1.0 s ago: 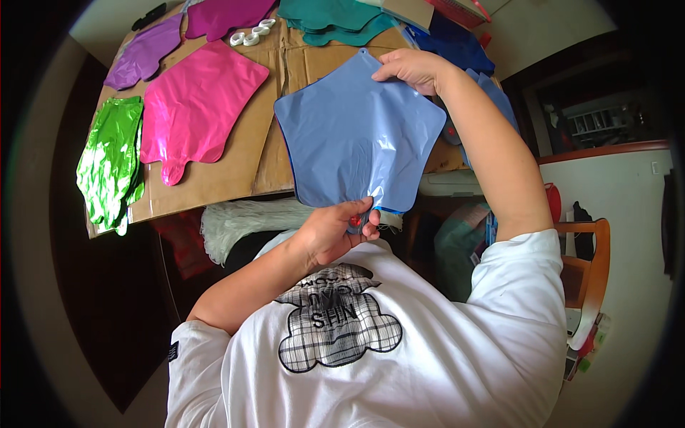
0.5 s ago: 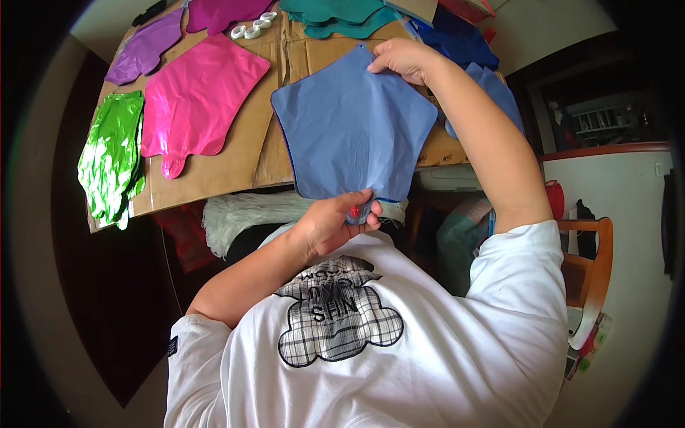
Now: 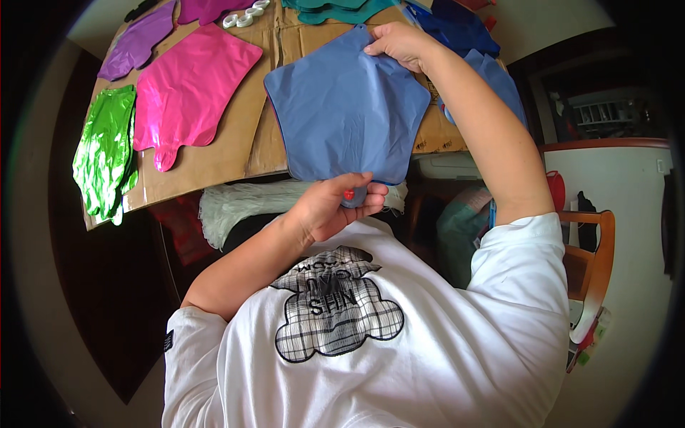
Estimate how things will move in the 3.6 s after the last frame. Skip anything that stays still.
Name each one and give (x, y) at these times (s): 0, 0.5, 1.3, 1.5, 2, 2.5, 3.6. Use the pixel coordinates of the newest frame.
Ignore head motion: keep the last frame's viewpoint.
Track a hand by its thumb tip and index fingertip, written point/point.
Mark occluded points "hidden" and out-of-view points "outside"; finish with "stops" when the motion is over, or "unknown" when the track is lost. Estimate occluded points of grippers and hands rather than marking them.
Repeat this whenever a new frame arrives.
stack of star-shaped foil balloons with a light blue top sheet: (348, 110) (347, 109) (350, 107) (353, 110) (353, 123) (365, 108) (372, 104)
left hand: (362, 172)/(374, 181) (367, 176)/(375, 182) (369, 174)/(375, 183) (372, 172)/(378, 179) (380, 170)/(384, 173) (383, 171)/(388, 181) (375, 168)/(380, 175)
right hand: (364, 49)/(359, 49) (364, 49)/(358, 49) (353, 32)/(353, 34) (357, 32)/(359, 28) (305, 130)/(294, 139) (307, 89)/(301, 93) (360, 85)/(353, 82)

